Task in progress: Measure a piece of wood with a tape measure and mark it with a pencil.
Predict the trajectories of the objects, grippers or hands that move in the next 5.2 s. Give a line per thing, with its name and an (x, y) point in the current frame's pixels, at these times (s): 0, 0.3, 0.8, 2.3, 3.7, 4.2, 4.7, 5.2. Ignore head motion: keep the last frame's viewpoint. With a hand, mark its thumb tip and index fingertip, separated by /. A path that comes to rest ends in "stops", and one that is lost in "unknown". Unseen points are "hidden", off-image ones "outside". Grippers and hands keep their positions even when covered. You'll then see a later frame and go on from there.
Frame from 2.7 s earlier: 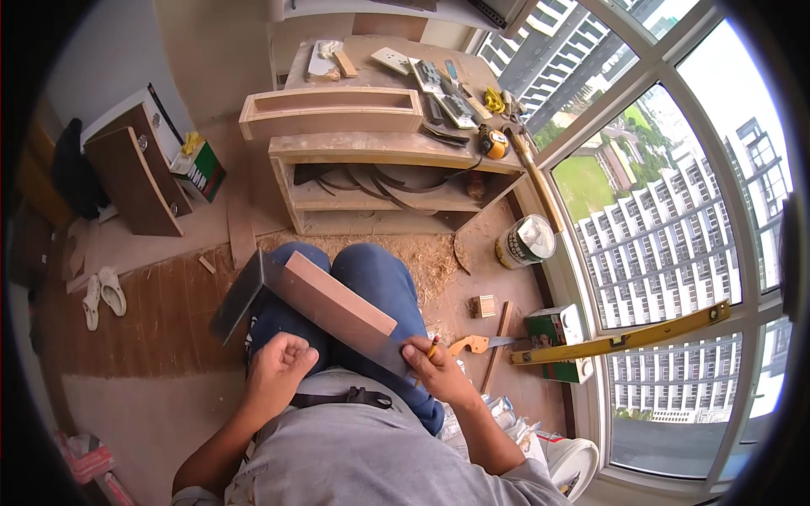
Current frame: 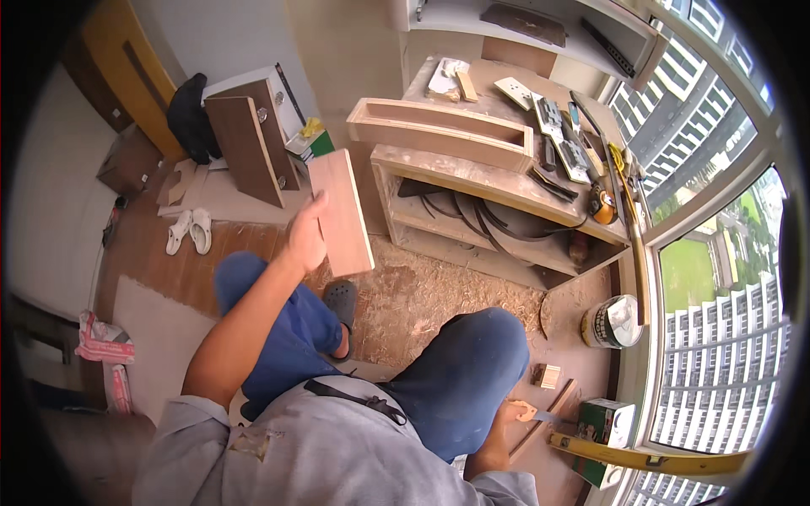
small rectangular wooden board: (342, 213) (410, 148) (414, 155) hidden (399, 177) (389, 177) (388, 164) (398, 174)
hand saw with orange wooden handle: (537, 414) (549, 436) (570, 458) (739, 205) hidden (383, 45) (366, 112) (369, 119)
long narrow wooden drawer box: (440, 133) (440, 133) (435, 121) hidden outside stops
left hand: (328, 193)/(337, 186) (430, 125)/(423, 118) (442, 147)/(428, 130) outside (378, 169)/(379, 178) (360, 157)/(357, 166) (362, 153)/(368, 158) (369, 162)/(370, 171)
right hand: (505, 393)/(522, 402) (535, 419)/(545, 427) (550, 453)/(565, 459) (742, 192)/(732, 219) unknown

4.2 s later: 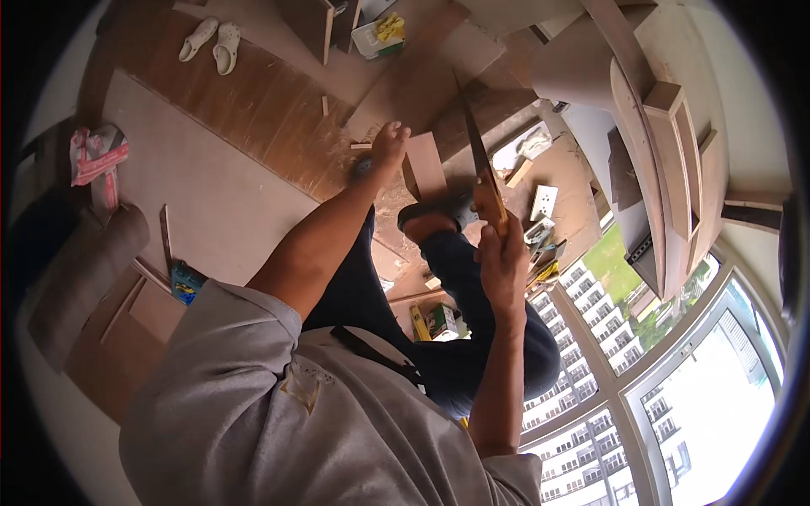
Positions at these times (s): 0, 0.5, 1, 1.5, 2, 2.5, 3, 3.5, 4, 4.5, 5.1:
hand saw with orange wooden handle: (483, 171) (439, 151) (438, 155) (447, 176) (442, 170) (435, 142) (442, 137) (441, 141) (437, 139) (444, 173) (440, 161)
left hand: (420, 131)/(414, 128) (423, 135)/(424, 138) (424, 137)/(420, 141) (427, 138)/(421, 143) (432, 137)/(423, 143) (429, 144)/(424, 143) (439, 139)/(432, 139) (436, 141)/(427, 138) (430, 141)/(428, 138) stops
right hand: (497, 233)/(506, 218) (454, 179)/(459, 177) (446, 184)/(453, 185) (458, 213)/(466, 219) (457, 206)/(466, 212) (439, 163)/(449, 168) (442, 151)/(454, 153) (445, 160)/(455, 162) (439, 155)/(449, 158) (460, 212)/(467, 206) (451, 190)/(459, 189)

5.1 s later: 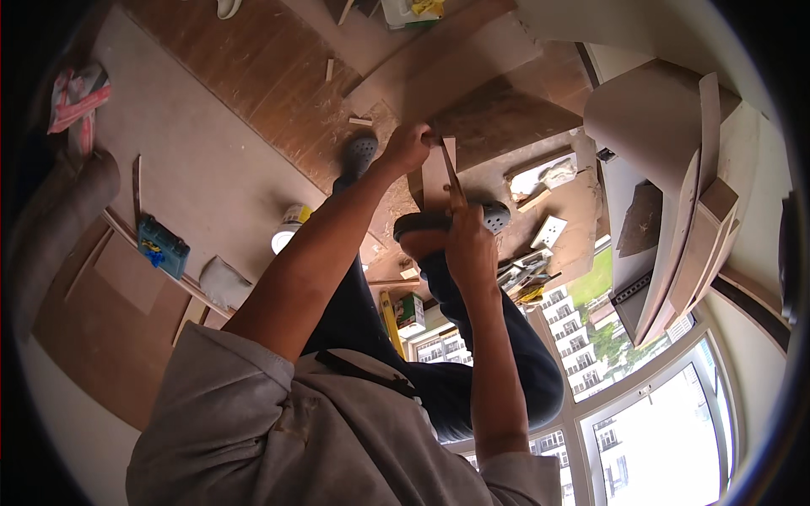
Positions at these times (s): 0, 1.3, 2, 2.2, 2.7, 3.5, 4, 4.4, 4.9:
hand saw with orange wooden handle: (451, 172) (445, 170) (450, 168) (450, 145) (457, 145) (451, 198) (451, 203) (444, 166) (441, 164)
right hand: (458, 209)/(466, 207) (453, 214)/(462, 216) (455, 208)/(465, 209) (450, 168)/(459, 169) (454, 168)/(461, 170) (456, 240)/(464, 235) (456, 243)/(466, 243) (452, 207)/(461, 207) (452, 203)/(462, 205)

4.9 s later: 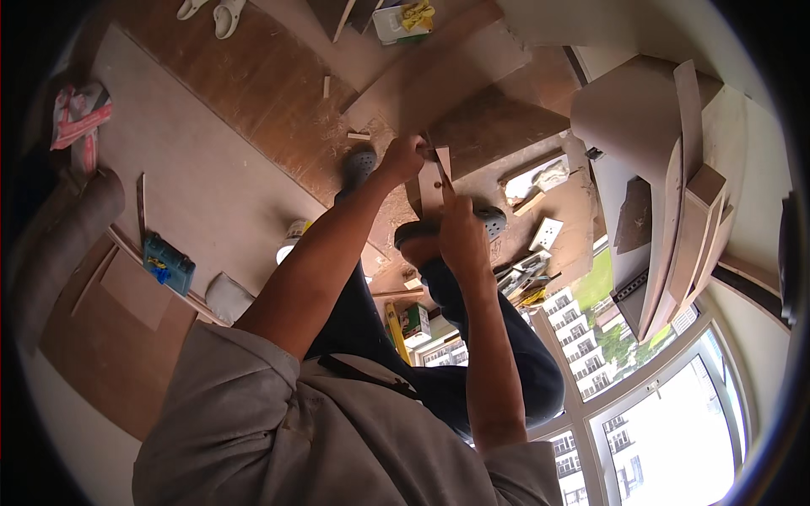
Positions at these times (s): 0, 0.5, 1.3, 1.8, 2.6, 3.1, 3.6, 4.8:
hand saw with orange wooden handle: (442, 172) (442, 173) (452, 166) (455, 212) (448, 174) (447, 182) (448, 182) (455, 217)
right hand: (454, 210)/(464, 211) (450, 212)/(460, 212) (450, 193)/(459, 193) (467, 253)/(469, 244) (453, 201)/(454, 200) (455, 214)/(455, 207) (452, 204)/(454, 204) (459, 250)/(459, 246)

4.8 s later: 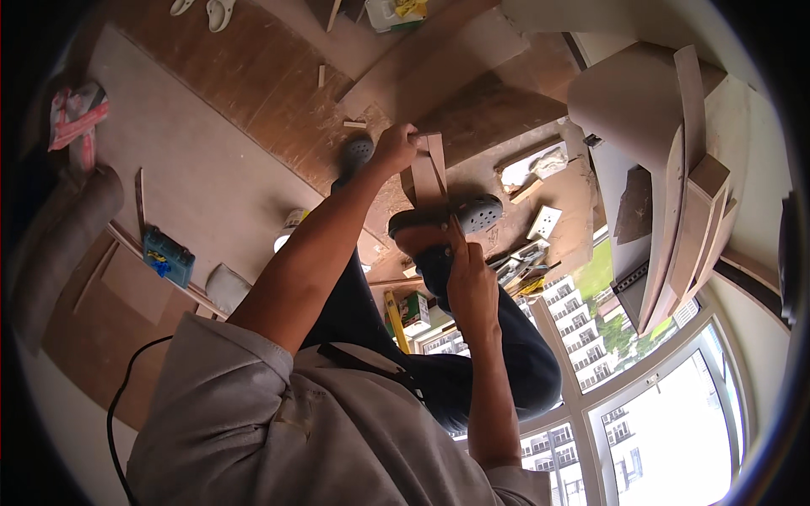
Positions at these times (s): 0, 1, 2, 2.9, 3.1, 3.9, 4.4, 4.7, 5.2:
hand saw with orange wooden handle: (448, 205) (446, 187) (445, 196) (449, 217) (451, 166) (449, 207) (445, 204) (438, 183) (438, 189)
left hand: (419, 134)/(414, 127) (425, 136)/(419, 129) (423, 136)/(418, 129) (420, 136)/(416, 129) (438, 136)/(433, 131) (425, 135)/(420, 127) stops
right hand: (452, 238)/(453, 234) (448, 216)/(449, 206) (451, 231)/(453, 219) (450, 241)/(453, 242) (449, 180)/(454, 183) (454, 240)/(458, 235) (451, 231)/(455, 232) (445, 212)/(448, 210) (447, 218)/(450, 214)

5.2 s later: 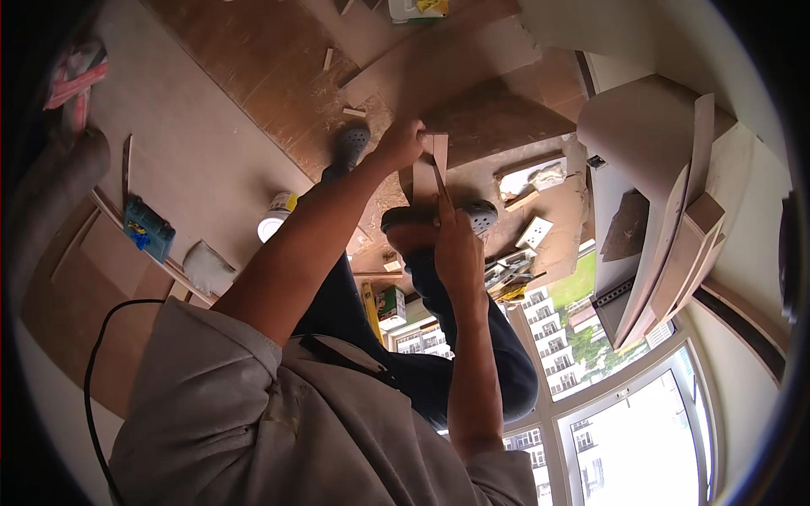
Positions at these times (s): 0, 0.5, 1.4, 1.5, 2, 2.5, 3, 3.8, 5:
small rectangular wooden board: (429, 171) (428, 171) (440, 171) (430, 170) (433, 171) (431, 171) (429, 171) (436, 168) (432, 143)
hand saw with orange wooden handle: (440, 187) (441, 195) (449, 172) (448, 210) (451, 223) (451, 223) (449, 227) (443, 168) (446, 142)
left hand: (428, 134)/(424, 127) (426, 132)/(424, 125) (436, 135)/(433, 128) (425, 128)/(422, 122) (426, 133)/(422, 127) (429, 133)/(425, 126) (425, 130)/(422, 123) (443, 136)/(436, 125) (449, 119)/(439, 105)
right hand: (446, 218)/(448, 214) (446, 225)/(451, 215) (447, 189)/(449, 183) (452, 240)/(451, 231) (451, 253)/(452, 236) (455, 255)/(453, 241) (452, 256)/(452, 232) (441, 176)/(448, 182) (441, 155)/(445, 163)

